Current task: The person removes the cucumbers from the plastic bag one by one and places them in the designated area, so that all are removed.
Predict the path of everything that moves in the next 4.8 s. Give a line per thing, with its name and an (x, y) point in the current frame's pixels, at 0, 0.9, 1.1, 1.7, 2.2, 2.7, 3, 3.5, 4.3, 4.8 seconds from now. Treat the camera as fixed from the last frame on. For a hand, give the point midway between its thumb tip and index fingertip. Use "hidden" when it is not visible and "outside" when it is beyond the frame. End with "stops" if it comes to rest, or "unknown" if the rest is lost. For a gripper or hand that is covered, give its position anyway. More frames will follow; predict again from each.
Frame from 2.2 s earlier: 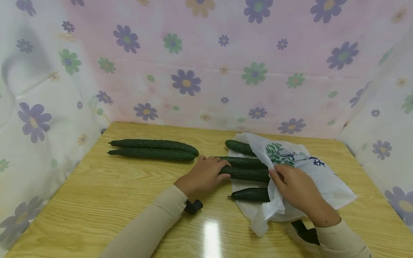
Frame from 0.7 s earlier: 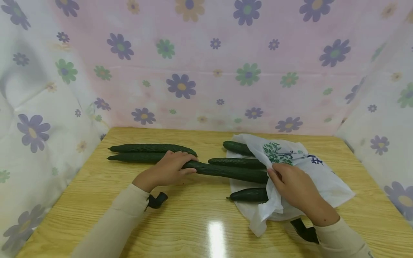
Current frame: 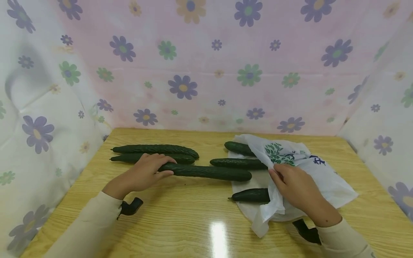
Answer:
long green cucumber: (199, 171) (170, 173) (164, 173) (154, 170) stops
left hand: (179, 169) (149, 171) (143, 172) (133, 170) (129, 171) (129, 169) (128, 168) (129, 165) (175, 158) (214, 165)

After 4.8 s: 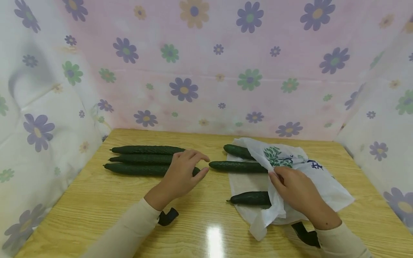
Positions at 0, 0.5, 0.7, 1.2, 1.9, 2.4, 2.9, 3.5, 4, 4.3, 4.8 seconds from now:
left hand: (213, 166) (238, 175) (243, 182) (246, 193) (241, 203) (234, 195) (243, 195) (254, 198) stops

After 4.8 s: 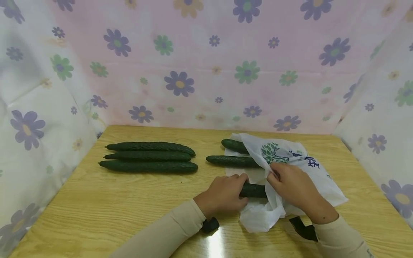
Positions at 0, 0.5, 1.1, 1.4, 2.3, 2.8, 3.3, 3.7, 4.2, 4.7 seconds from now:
shorter dark green cucumber: (254, 191) (252, 187) (249, 182) (245, 178) (238, 174) (232, 171) (224, 166) (216, 164) (203, 168) (186, 173)
left hand: (252, 192) (250, 192) (247, 183) (243, 178) (233, 171) (224, 168) (214, 164) (204, 162) (192, 166) (175, 171)

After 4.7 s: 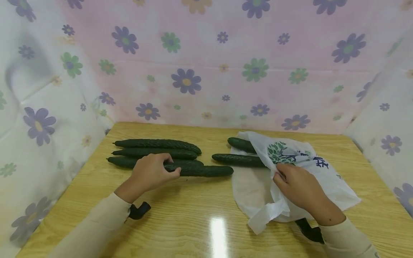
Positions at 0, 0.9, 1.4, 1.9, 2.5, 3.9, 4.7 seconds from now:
shorter dark green cucumber: (192, 171) (158, 174) (152, 175) (150, 174) (148, 174) stops
left hand: (180, 169) (147, 172) (142, 172) (138, 171) (135, 172) (184, 156) (233, 150)

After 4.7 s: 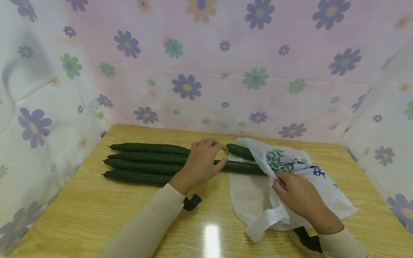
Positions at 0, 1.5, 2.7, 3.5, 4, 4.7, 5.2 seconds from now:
long tapered green cucumber: (247, 168) (249, 170) (249, 177) (250, 176) (251, 175) (251, 177) (251, 172)
left hand: (232, 157) (237, 171) (237, 176) (239, 174) (239, 173) (241, 177) (240, 172)

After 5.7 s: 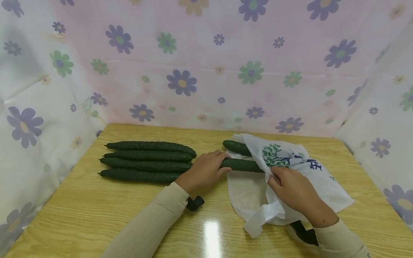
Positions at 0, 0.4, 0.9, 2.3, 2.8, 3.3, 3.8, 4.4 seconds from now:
long tapered green cucumber: (247, 166) (246, 165) (245, 165) (211, 165) (195, 173) (180, 182) (164, 187) (157, 188)
left hand: (235, 164) (235, 163) (233, 163) (189, 164) (168, 172) (151, 180) (136, 186) (130, 188)

